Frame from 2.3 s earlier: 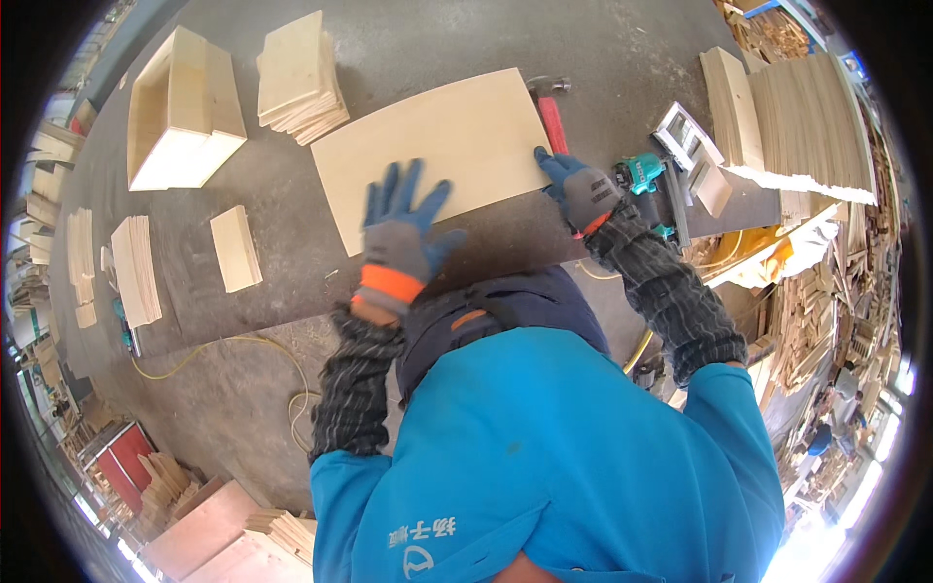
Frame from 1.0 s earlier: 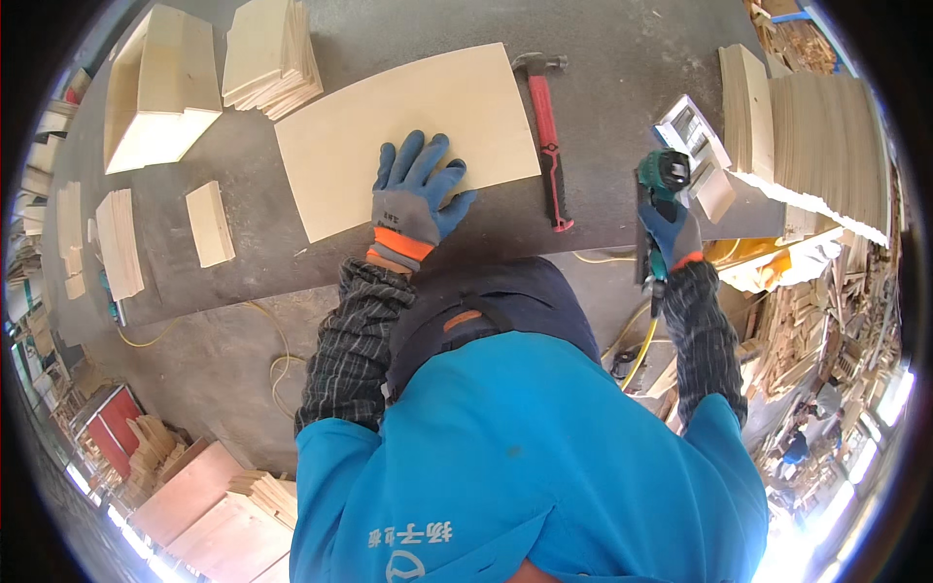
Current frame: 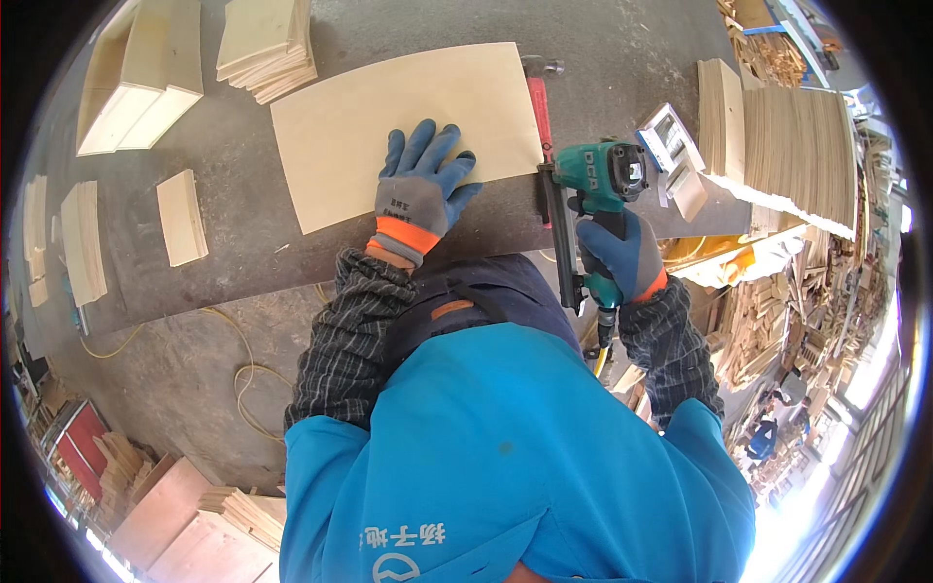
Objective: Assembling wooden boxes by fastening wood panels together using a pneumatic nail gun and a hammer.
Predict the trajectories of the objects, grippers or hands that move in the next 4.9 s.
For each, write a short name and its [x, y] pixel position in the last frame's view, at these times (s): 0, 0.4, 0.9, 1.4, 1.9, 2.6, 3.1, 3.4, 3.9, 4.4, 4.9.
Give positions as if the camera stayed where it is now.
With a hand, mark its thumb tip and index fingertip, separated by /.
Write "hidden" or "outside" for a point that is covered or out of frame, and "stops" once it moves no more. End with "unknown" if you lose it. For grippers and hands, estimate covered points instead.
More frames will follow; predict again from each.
plywood box with flat rectangular top panel: [407, 127] [406, 128] [406, 125] [400, 129] [393, 130] [385, 128] [387, 131] [389, 131] [393, 133] [400, 133] [408, 130]
teal pneumatic nail gun: [596, 206] [594, 204] [632, 231] [592, 266] [397, 267] [358, 259] [393, 254] [402, 253] [444, 244] [491, 241] [533, 234]
left hand: [474, 185]/[470, 161] [473, 185]/[469, 161] [475, 185]/[468, 155] [324, 233]/[312, 203] [334, 226]/[327, 203] [337, 227]/[329, 201] [336, 225]/[328, 201] [335, 228]/[327, 204] [330, 226]/[323, 205] stops
right hand: [586, 227]/[578, 212] [586, 226]/[576, 212] [621, 244]/[609, 219] [582, 284]/[572, 260] [397, 298]/[408, 291] [357, 287]/[376, 280] [391, 280]/[396, 254] [399, 281]/[403, 255] [438, 268]/[440, 247] [481, 256]/[481, 235] [519, 250]/[516, 231]

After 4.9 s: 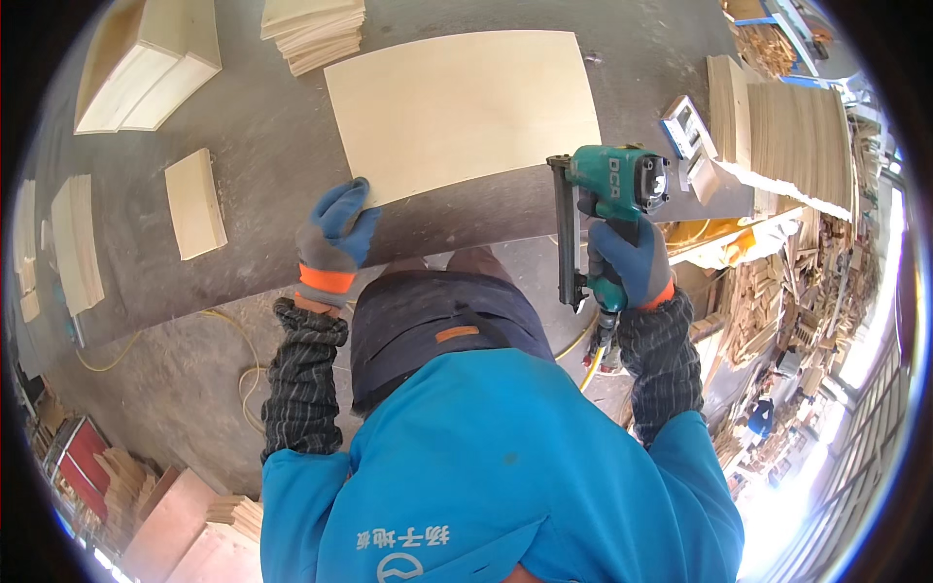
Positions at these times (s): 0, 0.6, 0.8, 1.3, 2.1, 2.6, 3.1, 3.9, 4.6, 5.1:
plywood box with flat rectangular top panel: [466, 108] [466, 108] [466, 109] [465, 109] [471, 112] [502, 136] [461, 141] [508, 57] stops
teal pneumatic nail gun: [609, 211] [636, 210] [644, 208] [634, 202] [663, 234] [608, 240] [567, 186] [608, 218] [558, 202] [571, 195]
left hand: [373, 208]/[366, 185] [369, 208]/[361, 188] [367, 208]/[360, 187] [367, 208]/[359, 188] [396, 227]/[381, 206] [368, 177]/[373, 130] [375, 250]/[373, 224] [471, 147]/[472, 125] [475, 148]/[477, 129] [478, 146]/[476, 129]
right hand: [596, 226]/[585, 209] [624, 224]/[610, 207] [632, 220]/[619, 203] [624, 212]/[609, 201] [653, 241]/[647, 234] [598, 253]/[596, 247] [560, 200]/[563, 190] [597, 241]/[596, 235] [545, 217]/[547, 212] [562, 217]/[561, 216]

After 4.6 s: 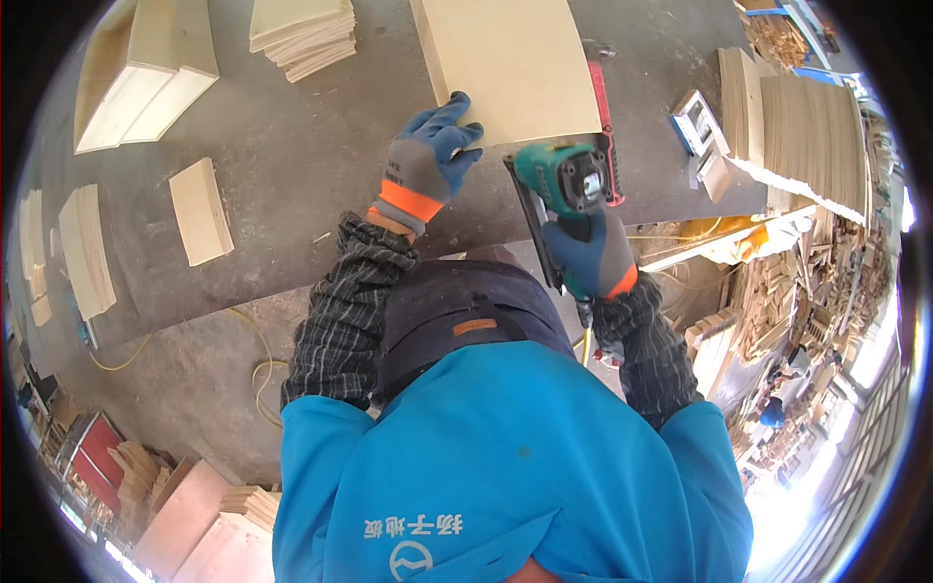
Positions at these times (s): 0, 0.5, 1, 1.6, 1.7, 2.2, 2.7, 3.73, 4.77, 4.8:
teal pneumatic nail gun: [560, 207] [571, 202] [566, 201] [563, 222] [571, 221] [563, 190] [550, 180] [589, 182] [635, 179] [635, 178]
right hand: [547, 223]/[549, 216] [562, 226]/[561, 222] [558, 224]/[558, 224] [555, 241]/[556, 243] [559, 243]/[562, 243] [552, 216]/[550, 214] [539, 203]/[538, 203] [576, 197]/[565, 185] [623, 190]/[611, 179] [623, 191]/[611, 180]

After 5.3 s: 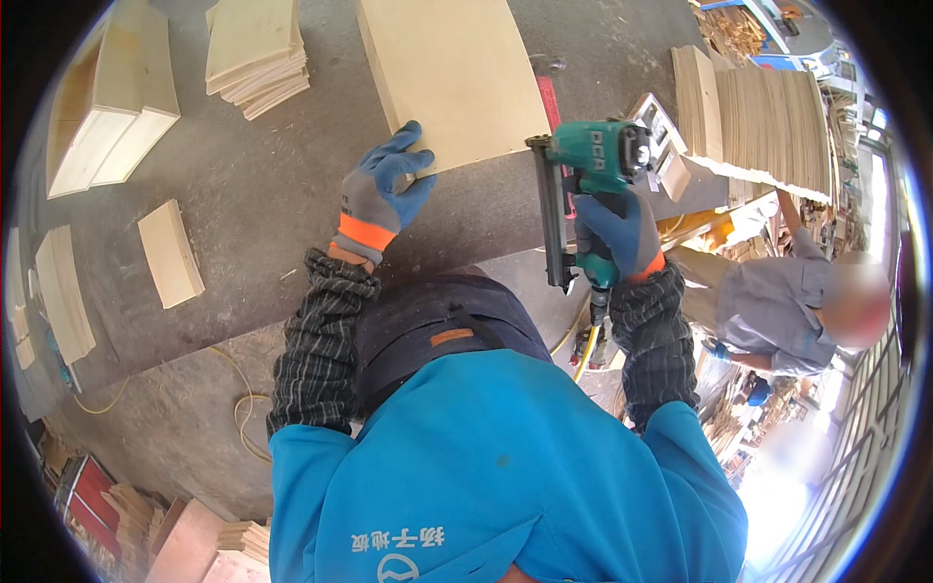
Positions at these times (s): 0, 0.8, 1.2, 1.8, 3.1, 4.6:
plywood box with flat rectangular top panel: [450, 77] [447, 77] [459, 58] [413, 75] [451, 173] [456, 112]
teal pneumatic nail gun: [590, 189] [602, 188] [612, 233] [586, 319] [574, 273] [607, 284]
left hand: [430, 174]/[427, 161] [430, 178]/[424, 162] [422, 170]/[409, 134] outside [348, 255]/[344, 222] [470, 178]/[472, 136]
right hand: [584, 203]/[571, 194] [595, 198]/[585, 189] [604, 244]/[597, 240] [578, 326]/[576, 324] [562, 285]/[561, 283] [597, 295]/[595, 291]

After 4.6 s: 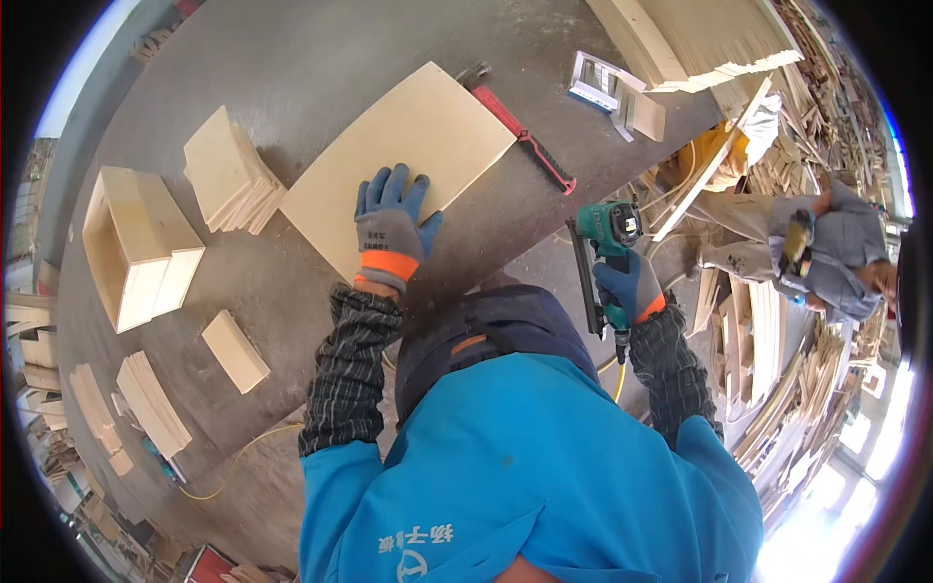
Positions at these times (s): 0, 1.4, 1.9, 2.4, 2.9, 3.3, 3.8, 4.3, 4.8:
plywood box with flat rectangular top panel: [397, 166] [389, 177] [379, 184] [373, 180] [371, 180] [371, 178] [371, 181] [389, 174] [394, 166]
teal pneumatic nail gun: [606, 254] [471, 303] [447, 286] [420, 284] [427, 281] [424, 283] [436, 280] [531, 271] [536, 265]
left hand: [435, 213]/[420, 179] [379, 266]/[359, 225] [380, 263]/[353, 228] [385, 265]/[360, 226] [390, 260]/[362, 224] [393, 261]/[362, 223] [388, 260]/[361, 224] [413, 234]/[386, 172] [419, 218]/[407, 155]
right hand: [599, 268]/[600, 265] [491, 324]/[470, 281] [453, 314]/[458, 309] [423, 312]/[432, 307] [430, 309]/[423, 289] [427, 310]/[426, 294] [437, 308]/[438, 296] [522, 296]/[525, 288] [529, 285]/[534, 275]

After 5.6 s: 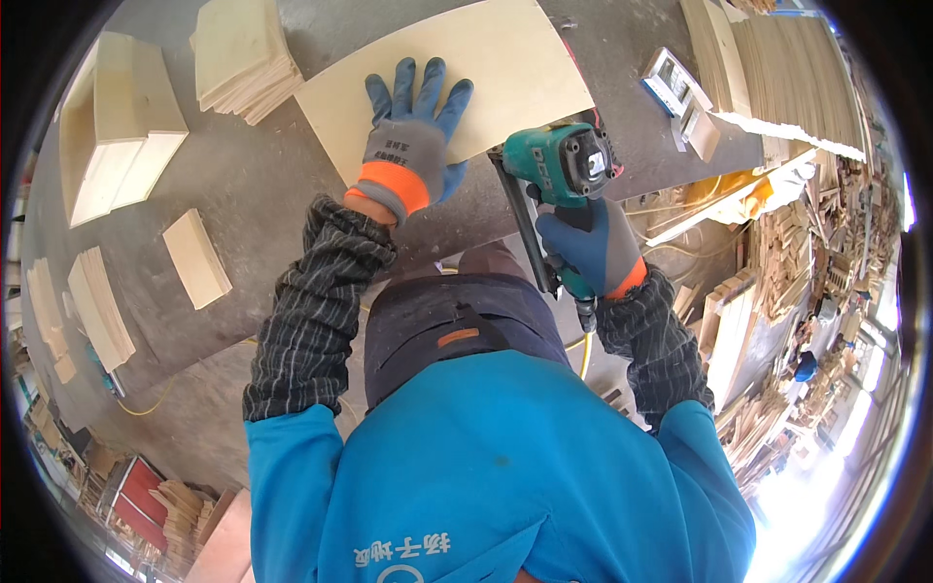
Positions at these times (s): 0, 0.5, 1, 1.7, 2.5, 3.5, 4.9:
teal pneumatic nail gun: [553, 197] [548, 185] [575, 182] [586, 173] [600, 168] [642, 148] [560, 211]
right hand: [547, 222]/[548, 219] [541, 211]/[544, 211] [565, 203]/[559, 196] [578, 190]/[567, 173] [595, 186]/[582, 173] [634, 160]/[624, 149] [550, 235]/[538, 208]

